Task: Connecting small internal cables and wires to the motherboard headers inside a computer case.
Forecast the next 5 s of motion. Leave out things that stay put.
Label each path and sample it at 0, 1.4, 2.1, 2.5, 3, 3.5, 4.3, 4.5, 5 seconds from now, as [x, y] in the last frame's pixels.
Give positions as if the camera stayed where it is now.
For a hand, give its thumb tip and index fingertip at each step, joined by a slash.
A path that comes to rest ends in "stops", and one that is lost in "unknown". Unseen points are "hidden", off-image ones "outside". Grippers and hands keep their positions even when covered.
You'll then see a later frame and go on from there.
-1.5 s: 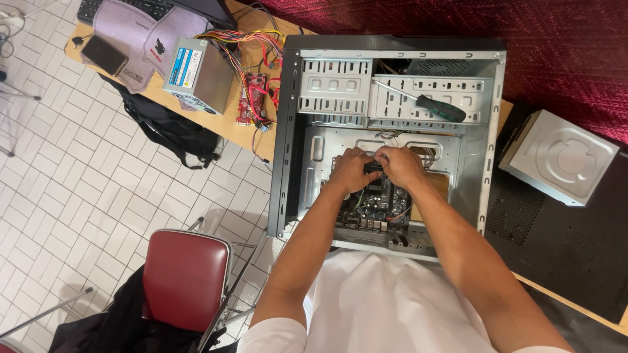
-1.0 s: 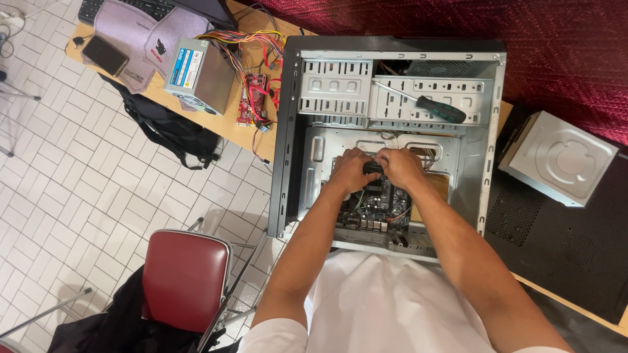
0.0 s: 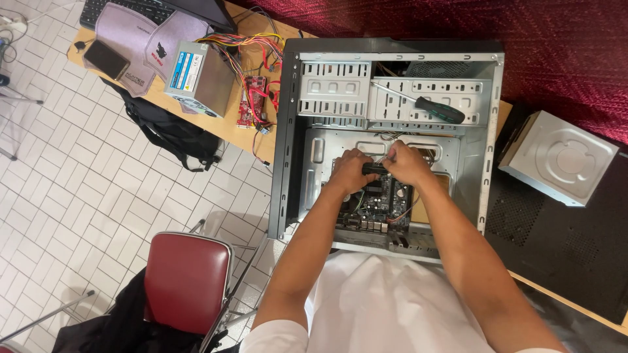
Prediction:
left hand: [375, 177]/[372, 164] [380, 181]/[373, 170] [381, 182]/[372, 171] [374, 181]/[371, 163] [366, 167]/[374, 162] [372, 172]/[375, 166] stops
right hand: [381, 163]/[387, 160] [379, 167]/[388, 173] [378, 165]/[389, 170] [378, 166]/[391, 170] [383, 162]/[385, 160] [382, 165]/[388, 167] [379, 166]/[383, 165] stops

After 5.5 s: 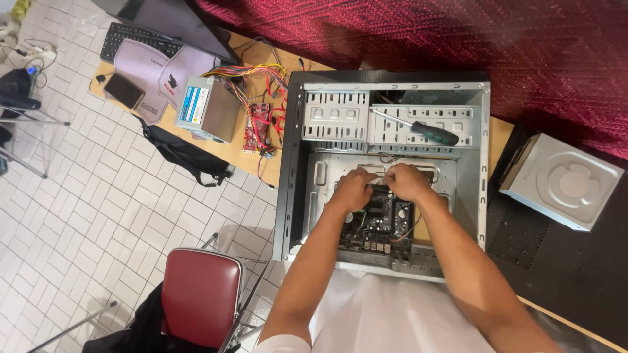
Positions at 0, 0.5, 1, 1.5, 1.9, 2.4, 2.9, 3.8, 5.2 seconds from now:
left hand: [369, 187]/[377, 177] [369, 181]/[372, 177] [367, 180]/[368, 177] [372, 182]/[374, 183] [371, 178]/[372, 174] [372, 180]/[375, 174] [368, 177]/[374, 171] [369, 177]/[371, 174] [377, 181]/[378, 163]
right hand: [386, 180]/[385, 181] [381, 174]/[375, 170] [393, 164]/[386, 162] [385, 163]/[380, 158] [380, 171]/[374, 169] [382, 172]/[375, 170] [381, 173]/[376, 169] [381, 172]/[375, 166] [381, 166]/[380, 165]

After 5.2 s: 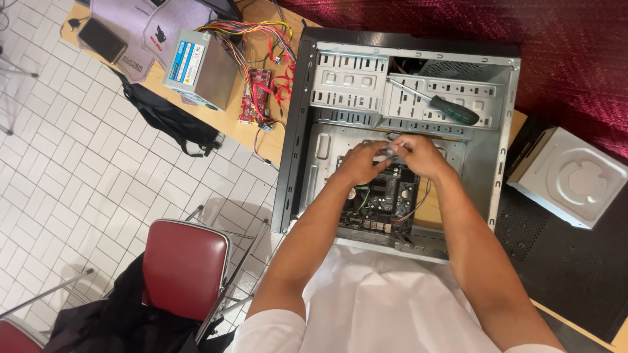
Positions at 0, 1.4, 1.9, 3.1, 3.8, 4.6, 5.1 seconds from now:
left hand: [386, 163]/[388, 144] [383, 160]/[378, 150] [380, 155]/[382, 147] [379, 156]/[381, 154] [379, 159]/[383, 157] [374, 161]/[378, 149] [380, 162]/[382, 158]
right hand: [392, 147]/[390, 146] [405, 143]/[402, 137] [391, 154]/[392, 149] [385, 154]/[385, 153] [388, 156]/[390, 157] stops

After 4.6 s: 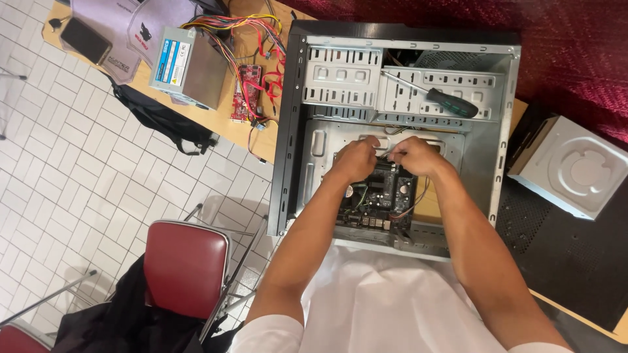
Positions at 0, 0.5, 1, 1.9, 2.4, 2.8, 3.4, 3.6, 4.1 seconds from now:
left hand: [371, 158]/[375, 146] [378, 158]/[379, 154] [377, 156]/[378, 158] [380, 144]/[380, 139] [377, 141]/[381, 137] [374, 142]/[378, 143] [373, 145]/[379, 147] [377, 153]/[384, 145] [378, 159]/[378, 155]
right hand: [392, 157]/[390, 160] [389, 154]/[387, 157] [384, 152]/[384, 150] [390, 140]/[387, 141] [389, 141]/[385, 141] [394, 137]/[391, 151] [390, 145]/[387, 149] [389, 149]/[387, 152] [387, 154]/[386, 157]

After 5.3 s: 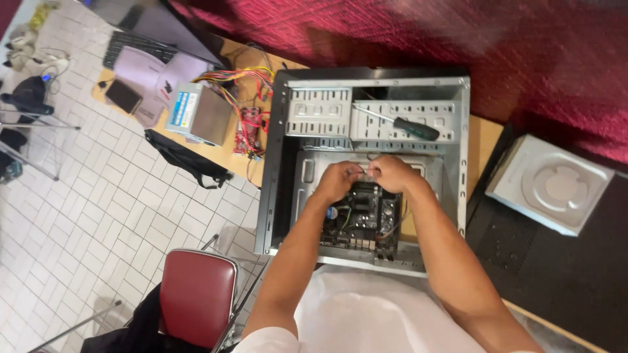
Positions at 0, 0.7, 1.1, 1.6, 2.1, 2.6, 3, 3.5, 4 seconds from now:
left hand: [359, 175]/[362, 170] [359, 172]/[363, 169] [353, 176]/[356, 161] [352, 176]/[353, 156] [354, 180]/[356, 162] [356, 183]/[357, 163] [356, 183]/[356, 164] [360, 182]/[362, 180] [359, 180]/[363, 181]
right hand: [368, 169]/[369, 177] [368, 170]/[367, 175] [372, 177]/[372, 181] [371, 179]/[371, 183] [373, 181]/[371, 185] [367, 178]/[367, 181] stops

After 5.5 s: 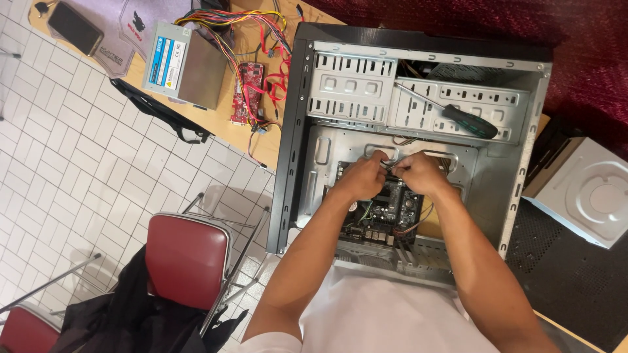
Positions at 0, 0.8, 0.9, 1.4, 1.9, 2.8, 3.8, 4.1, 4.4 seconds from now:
left hand: [381, 176]/[385, 161] [383, 177]/[385, 162] [384, 177]/[387, 163] [382, 178]/[386, 163] [382, 177]/[385, 165] [380, 177]/[384, 169] [372, 167]/[374, 165] [377, 173]/[387, 169] [377, 167]/[386, 159]
right hand: [392, 172]/[392, 171] [391, 176]/[390, 175] [390, 176]/[390, 175] [390, 174]/[389, 174] [390, 174]/[388, 173] [393, 174]/[393, 171] [406, 160]/[402, 156] [407, 158]/[402, 154] [411, 156]/[406, 150]

